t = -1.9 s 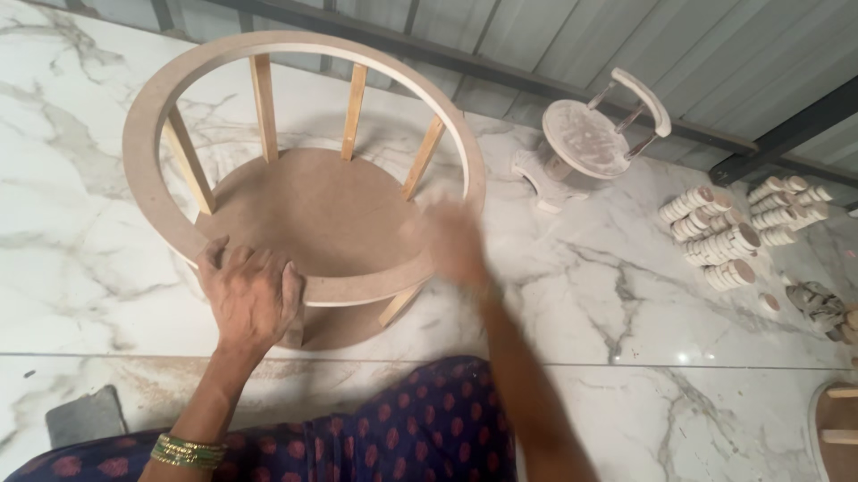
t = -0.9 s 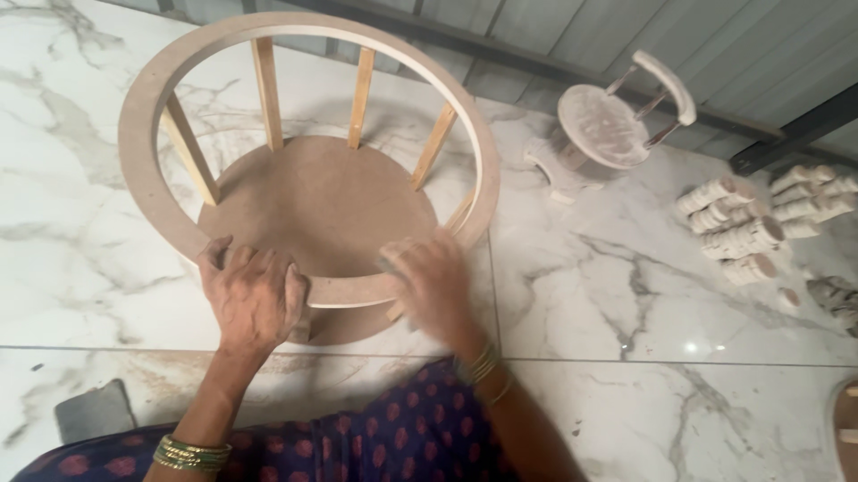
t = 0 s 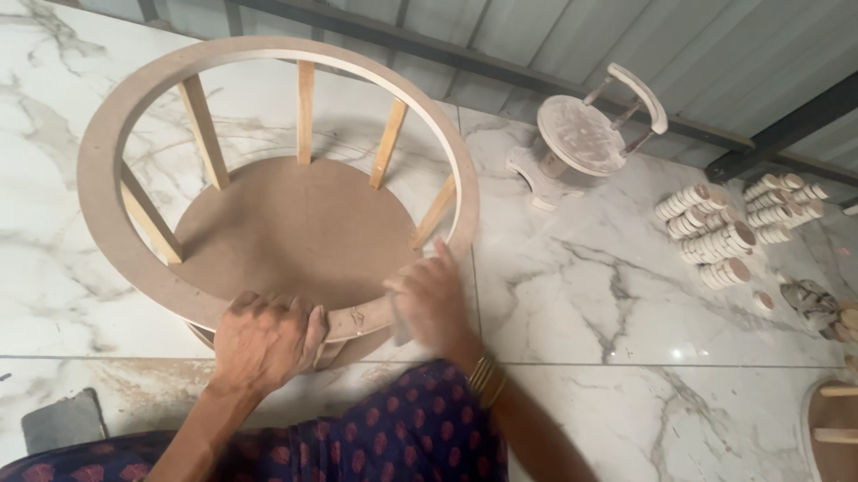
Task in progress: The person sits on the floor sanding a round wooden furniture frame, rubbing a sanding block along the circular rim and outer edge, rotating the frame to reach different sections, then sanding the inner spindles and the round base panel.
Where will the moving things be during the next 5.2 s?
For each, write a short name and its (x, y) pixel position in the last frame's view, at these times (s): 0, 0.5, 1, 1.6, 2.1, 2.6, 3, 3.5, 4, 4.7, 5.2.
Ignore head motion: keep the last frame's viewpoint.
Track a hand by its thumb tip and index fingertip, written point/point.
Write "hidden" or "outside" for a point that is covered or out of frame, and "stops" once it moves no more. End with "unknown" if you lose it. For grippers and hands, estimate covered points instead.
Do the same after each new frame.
round wooden frame with spindles: (284, 204) (290, 214) (285, 201) (286, 193) (283, 193) (278, 196) (279, 196) (254, 167) (253, 165) (257, 197) (256, 197)
grey sandpaper piece: (401, 308) (462, 234) (434, 279) (486, 222) (460, 184) (458, 152) (458, 222) (421, 153) (408, 130) (434, 132) (407, 228)
left hand: (318, 311)/(297, 328) (328, 326)/(303, 353) (330, 314)/(309, 335) (341, 303)/(318, 324) (328, 288)/(308, 310) (312, 293)/(293, 315) (400, 281)/(383, 290) (268, 252)/(256, 264) (364, 241)/(341, 254) (290, 305)/(273, 308) (282, 310)/(268, 312)
right hand: (400, 292)/(392, 285) (448, 247)/(444, 237) (448, 318)/(421, 283) (528, 242)/(485, 231) (462, 217)/(460, 183) (446, 170)/(468, 137) (436, 249)/(466, 219) (397, 188)/(421, 145) (398, 150)/(405, 122) (431, 152)/(448, 120) (411, 256)/(422, 211)

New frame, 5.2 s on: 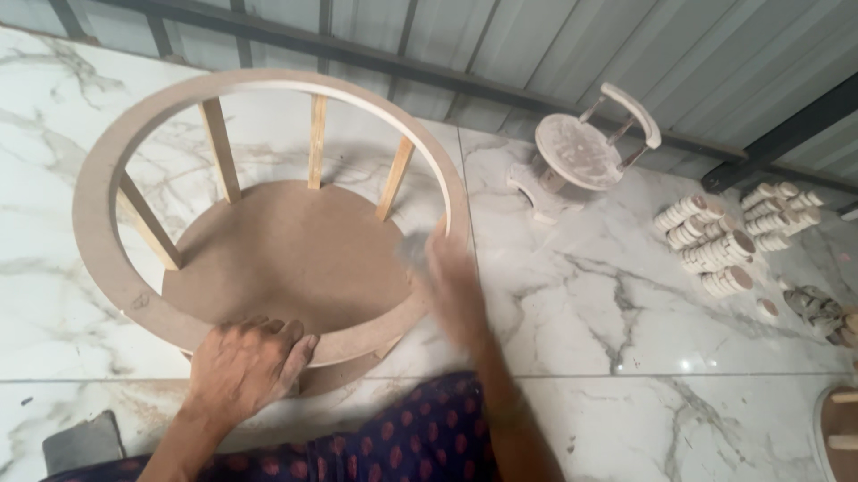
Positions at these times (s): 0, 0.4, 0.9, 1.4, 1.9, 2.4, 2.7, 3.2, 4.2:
round wooden frame with spindles: (277, 232) (281, 232) (267, 247) (269, 246) (274, 246) (257, 256) (258, 260) (254, 258) (256, 252)
grey sandpaper piece: (418, 254) (447, 177) (442, 206) (428, 272) (432, 170) (447, 227) (433, 171) (431, 227) (431, 182)
left hand: (304, 340)/(290, 342) (412, 314)/(384, 301) (329, 365)/(305, 362) (335, 366)/(308, 364) (366, 346)/(343, 358) (335, 377)/(300, 385) (337, 372)/(302, 383) (338, 371)/(309, 381) (330, 375)/(293, 377)
right hand: (423, 281)/(432, 239) (437, 194)/(462, 168) (423, 231)/(454, 193) (422, 319)/(441, 270) (426, 193)/(447, 157) (415, 255)/(461, 217) (413, 207)/(441, 160) (411, 271)/(439, 221) (400, 218)/(436, 165)

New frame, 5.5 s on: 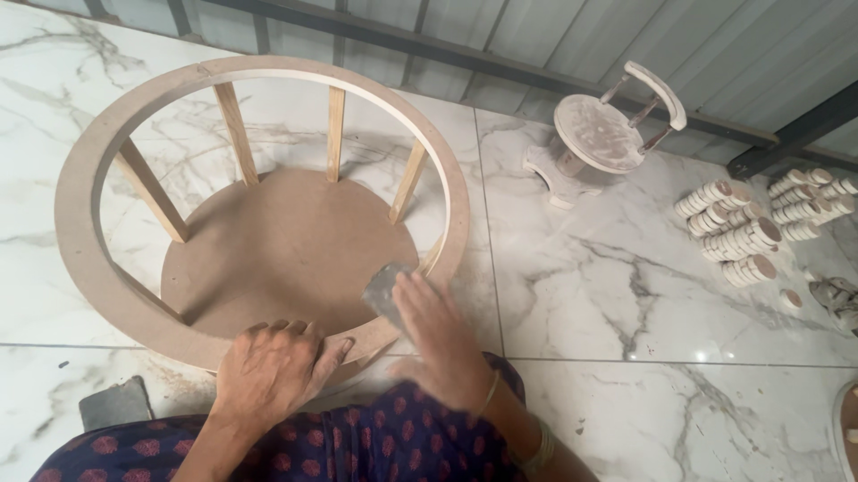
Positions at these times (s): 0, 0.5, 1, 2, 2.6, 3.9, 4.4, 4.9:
round wooden frame with spindles: (271, 225) (279, 232) (263, 239) (259, 239) (261, 236) (242, 230) stops
grey sandpaper piece: (390, 293) (442, 154) (448, 245) (428, 200) (404, 296) (412, 142) (408, 250) (440, 174)
left hand: (344, 345)/(305, 358) (357, 319)/(336, 328) (271, 315)/(252, 312) (343, 345)/(309, 365) (344, 347)/(309, 366) (290, 317)/(264, 331) stops
right hand: (393, 364)/(405, 289) (427, 188)/(459, 139) (393, 284)/(461, 250) (428, 231)/(440, 188) (399, 367)/(424, 294) (391, 170)/(426, 131) (393, 303)/(428, 241) (418, 192)/(430, 168)

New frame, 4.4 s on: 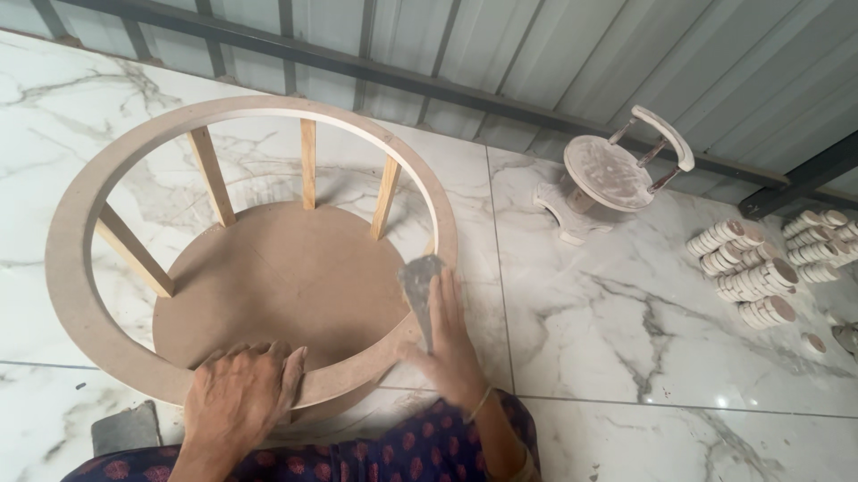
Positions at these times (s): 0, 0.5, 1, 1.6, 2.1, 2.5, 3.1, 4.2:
round wooden frame with spindles: (261, 257) (263, 263) (263, 264) (282, 261) stops
grey sandpaper piece: (421, 287) (453, 213) (439, 185) (452, 285) (447, 186) (425, 283) (446, 211) (432, 256)
left hand: (298, 354)/(278, 368) (298, 349)/(282, 363) (296, 355)/(280, 365) (252, 314)/(230, 304) (372, 364)/(339, 362) stops
right hand: (405, 338)/(441, 278) (431, 230)/(443, 206) (415, 223)/(442, 186) (392, 309)/(458, 288) (424, 232)/(461, 180) (413, 328)/(440, 279) (423, 257)/(450, 209) (419, 296)/(447, 247)

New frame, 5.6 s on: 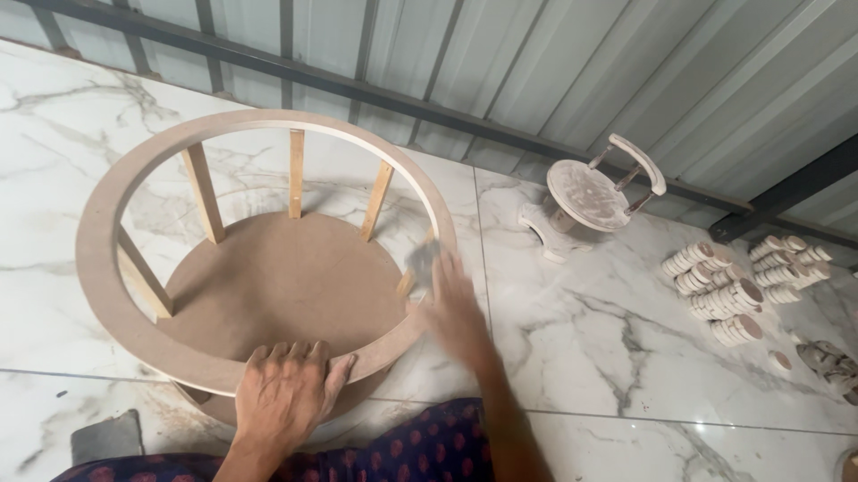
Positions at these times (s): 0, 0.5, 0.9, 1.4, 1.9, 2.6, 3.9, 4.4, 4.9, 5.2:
round wooden frame with spindles: (275, 265) (274, 266) (273, 260) (271, 260) (268, 257) (267, 256) (274, 257) (270, 256) (278, 255) (293, 247)
grey sandpaper piece: (426, 264) (426, 187) (442, 249) (431, 191) (421, 256) (383, 316) (411, 195) (326, 326) (417, 258) (425, 245)
left hand: (346, 360)/(316, 365) (344, 361)/(316, 368) (204, 313)/(190, 308) (298, 343)/(272, 353) (294, 349)/(270, 356) (297, 350)/(270, 362) (295, 341)/(270, 354) (297, 340)/(275, 352) (276, 338)/(247, 343) (174, 266)/(142, 233)
right hand: (411, 306)/(441, 260) (422, 219)/(438, 175) (414, 277)/(453, 247) (402, 209)/(441, 180) (403, 297)/(421, 251) (387, 340)/(381, 313) (419, 216)/(411, 198) (332, 379)/(338, 326) (409, 263)/(415, 265) (334, 319)/(343, 311)

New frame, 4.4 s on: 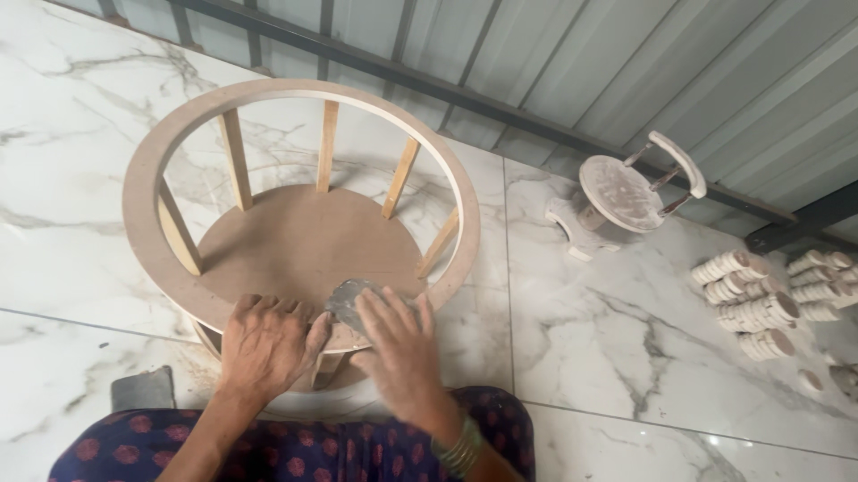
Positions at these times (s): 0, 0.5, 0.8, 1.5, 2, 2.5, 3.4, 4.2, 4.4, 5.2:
round wooden frame with spindles: (304, 233) (310, 232) (327, 225) (329, 223) (325, 223) (327, 222) stops
grey sandpaper piece: (354, 305) (445, 245) (454, 232) (473, 204) (479, 211) (427, 281) (482, 225) (480, 214) (449, 278) (356, 301)
left hand: (326, 317)/(305, 326) (305, 313)/(277, 315) (213, 236)/(184, 201) (318, 284)/(304, 292) (315, 287)/(301, 296) (315, 285)/(304, 294) (320, 289)/(303, 298) (318, 288)/(305, 298) (320, 285)/(304, 289) (336, 272)/(304, 240)
right hand: (357, 357)/(366, 306) (437, 249)/(443, 251) (362, 299)/(371, 291) (460, 221)/(451, 209) (459, 227)/(475, 197) (440, 308)/(440, 278) (482, 240)/(478, 227) (483, 229)/(487, 221) (448, 283)/(459, 284) (368, 301)/(379, 306)

